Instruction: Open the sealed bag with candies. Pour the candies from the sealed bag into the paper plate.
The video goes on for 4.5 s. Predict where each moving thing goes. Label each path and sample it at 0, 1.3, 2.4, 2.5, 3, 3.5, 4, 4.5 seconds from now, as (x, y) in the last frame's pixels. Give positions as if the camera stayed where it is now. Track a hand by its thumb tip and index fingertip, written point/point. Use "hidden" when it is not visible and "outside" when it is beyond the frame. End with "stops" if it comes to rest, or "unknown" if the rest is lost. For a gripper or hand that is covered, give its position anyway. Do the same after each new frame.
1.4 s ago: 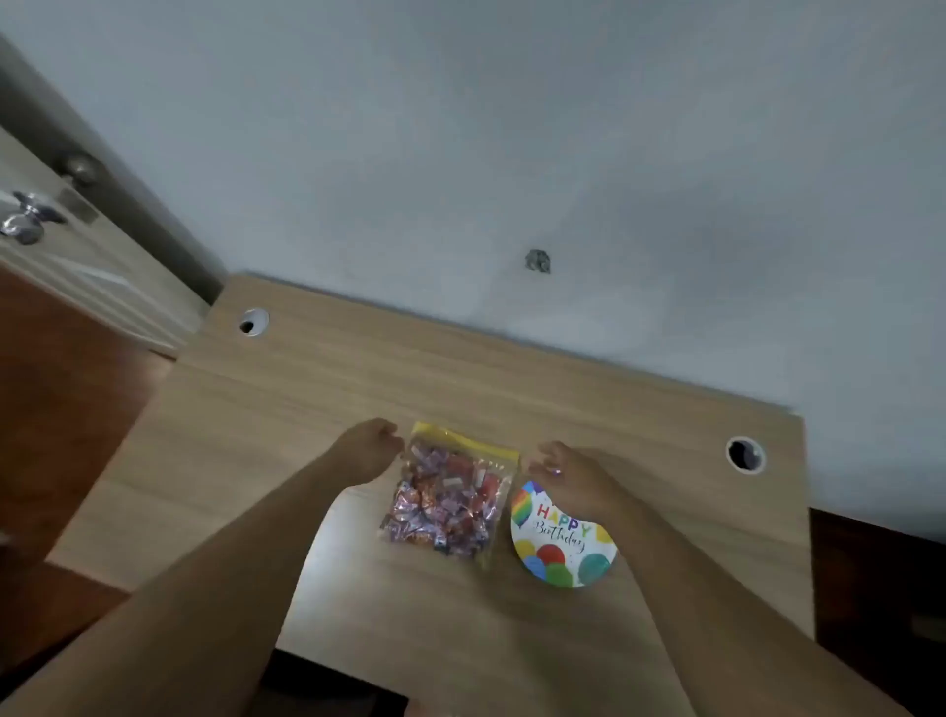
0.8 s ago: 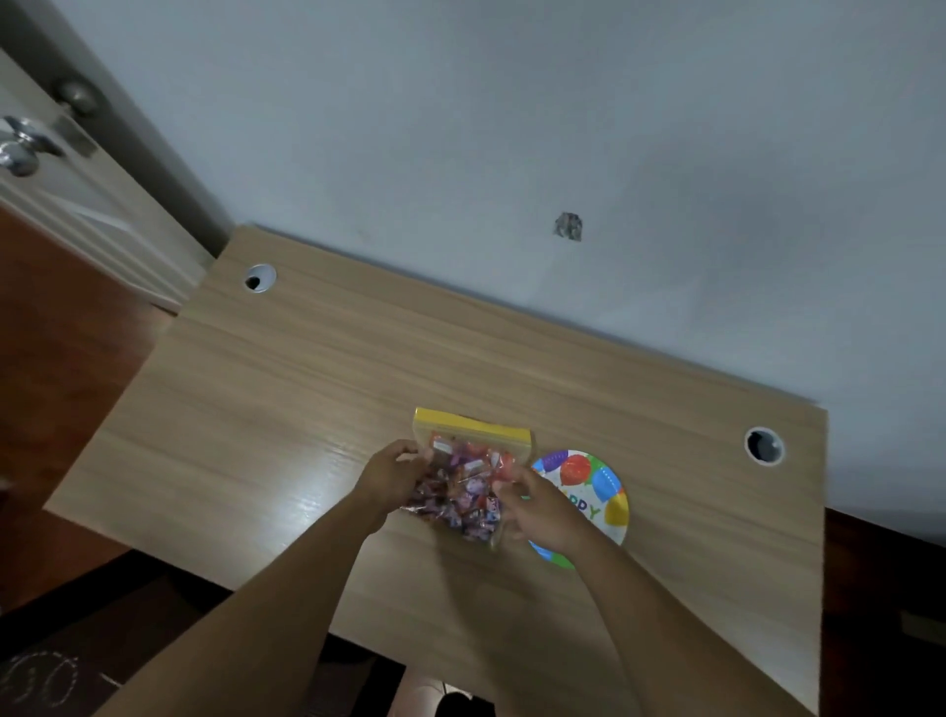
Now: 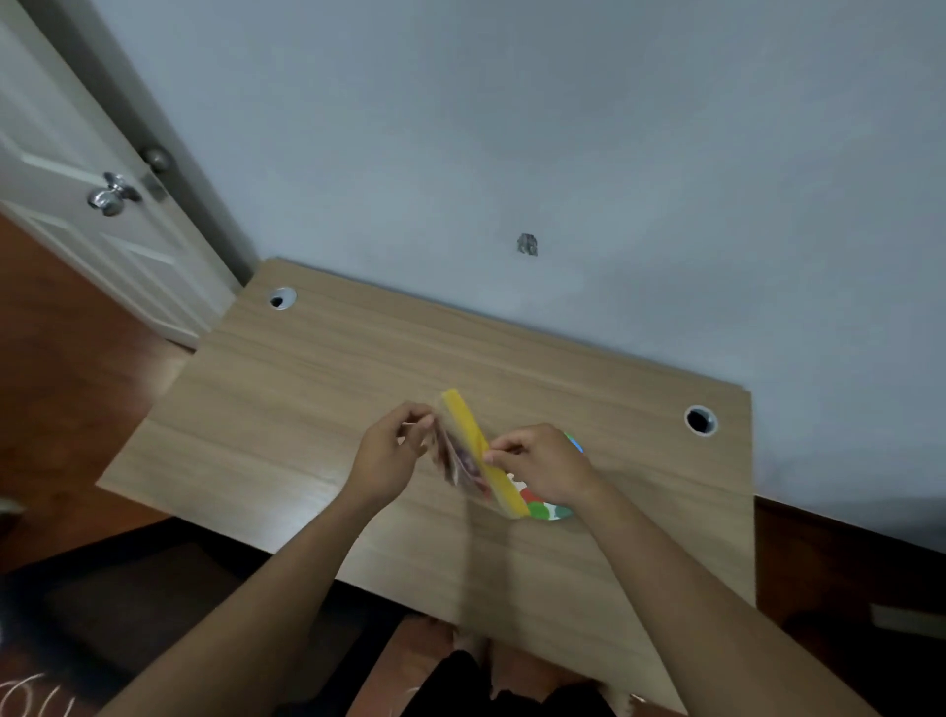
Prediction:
clear zip bag with yellow seal: (476, 458) (535, 485) (542, 508) (550, 509) (554, 493) (551, 526) (535, 536) (534, 540)
pile of wrapped candies: (461, 463) (536, 528) (541, 496) (545, 502) (554, 541) (546, 557) (532, 557) (533, 552)
left hand: (429, 422)/(437, 422) (512, 458)/(523, 477) (517, 523)/(524, 434) (540, 521)/(554, 464) (531, 451)/(556, 473) (546, 476)/(552, 497) (527, 495)/(533, 505) (524, 499)/(523, 534)
right hand: (491, 456)/(490, 462) (553, 469)/(553, 479) (563, 458)/(579, 462) (566, 454)/(581, 458) (658, 456)/(588, 465) (583, 498)/(563, 507) (563, 511)/(555, 530) (565, 518)/(554, 545)

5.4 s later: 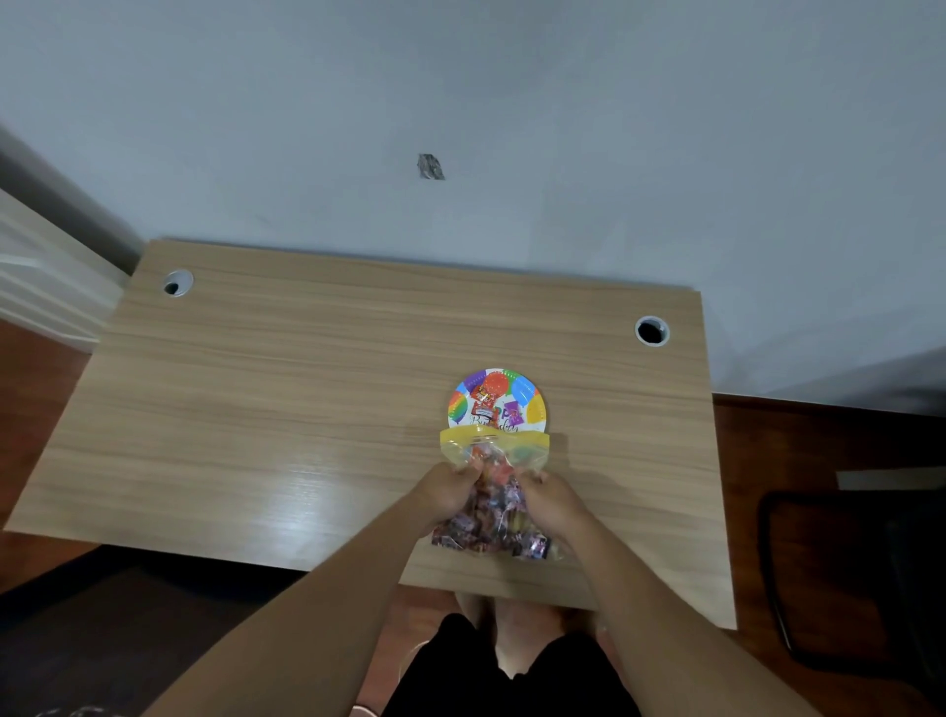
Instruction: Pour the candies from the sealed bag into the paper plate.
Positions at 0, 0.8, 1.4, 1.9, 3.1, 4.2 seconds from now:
clear zip bag with yellow seal: (494, 494) (494, 501) (496, 503) (497, 500) (496, 495) (496, 453)
pile of wrapped candies: (494, 495) (493, 411) stops
left hand: (481, 460)/(474, 494) (480, 471)/(483, 494) (481, 475)/(476, 501) (480, 477)/(480, 491) (480, 472)/(480, 484) (441, 403)/(461, 415)
right hand: (520, 469)/(514, 496) (520, 482)/(514, 504) (524, 487)/(526, 511) (522, 481)/(525, 503) (525, 485)/(525, 505) (532, 452)/(524, 453)

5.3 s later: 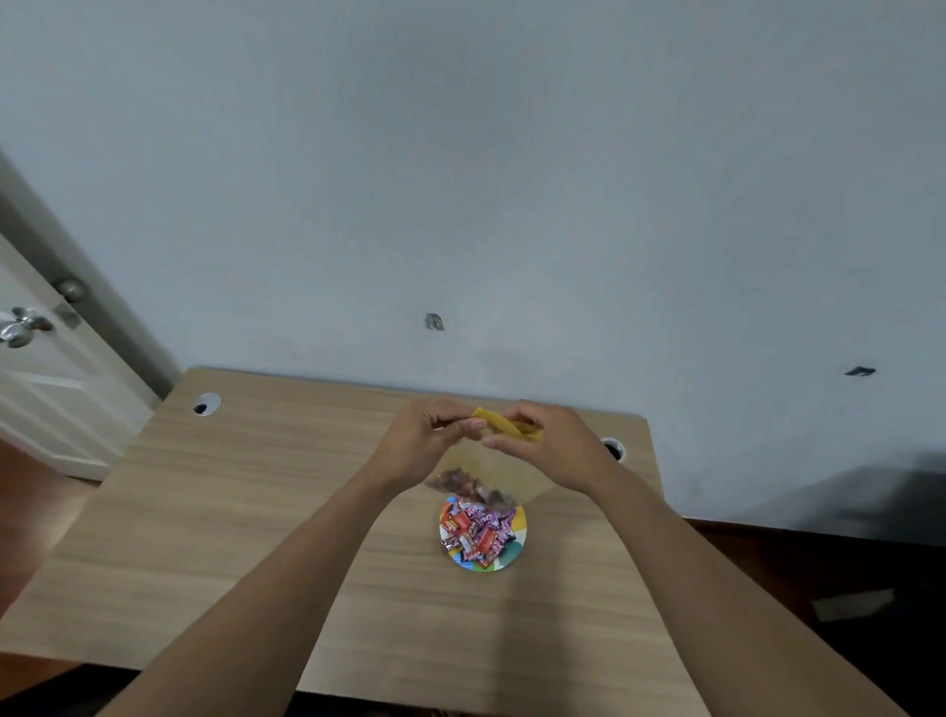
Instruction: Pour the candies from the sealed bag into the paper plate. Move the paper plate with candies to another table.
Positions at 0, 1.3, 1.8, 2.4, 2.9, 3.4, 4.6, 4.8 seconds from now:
clear zip bag with yellow seal: (486, 461) (484, 462) (475, 450) (431, 438) (404, 466) (361, 544) (369, 518) (369, 518)
left hand: (479, 424)/(485, 422) (461, 421)/(458, 426) (439, 406)/(438, 412) (368, 400)/(369, 406) (337, 439)/(337, 446) (288, 516)/(290, 516) (441, 550)/(433, 535) (457, 543)/(438, 535)
right hand: (487, 441)/(496, 434) (467, 426)/(476, 433) (470, 424)/(480, 429) (484, 443)/(497, 450) (450, 458)/(473, 467) (396, 521)/(410, 527) (535, 536)/(534, 541) (524, 535)/(524, 537)

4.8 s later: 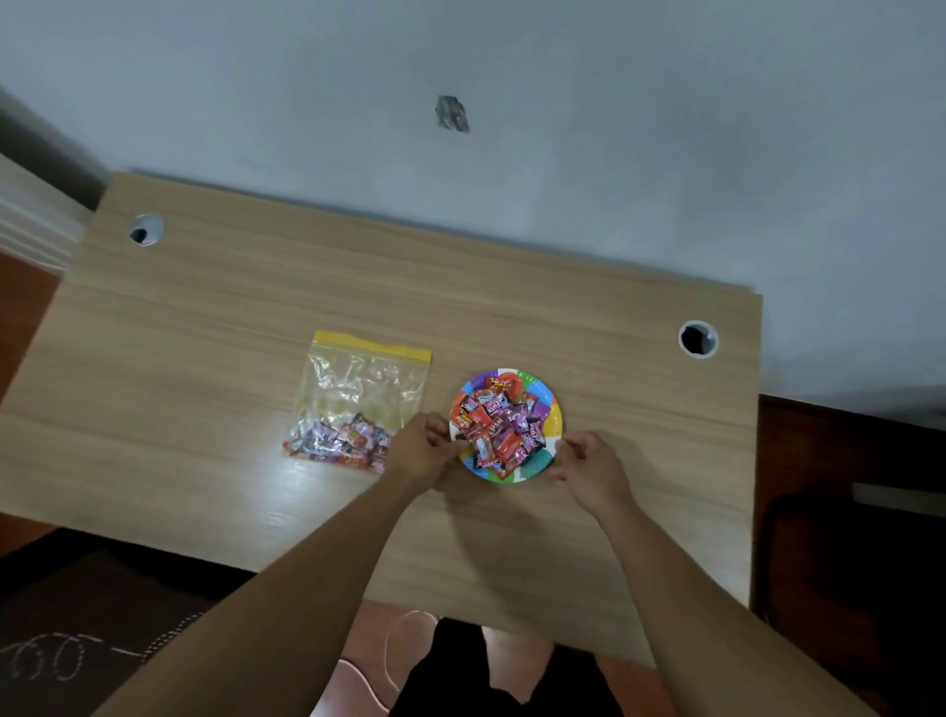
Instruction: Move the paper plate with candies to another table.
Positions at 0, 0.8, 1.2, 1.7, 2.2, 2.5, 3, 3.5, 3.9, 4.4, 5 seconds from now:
colorful birthday paper plate: (506, 424) (532, 453) (602, 514) outside outside outside outside outside outside outside outside
pile of wrapped candies: (501, 423) (529, 456) (607, 531) outside outside outside outside outside outside outside outside
left hand: (469, 449)/(445, 436) (473, 453)/(468, 461) (537, 499)/(528, 505) (711, 705)/(685, 692) outside outside outside outside outside outside outside
right hand: (557, 446)/(556, 448) (585, 482)/(586, 481) (662, 565)/(662, 564) outside outside outside outside outside outside outside outside

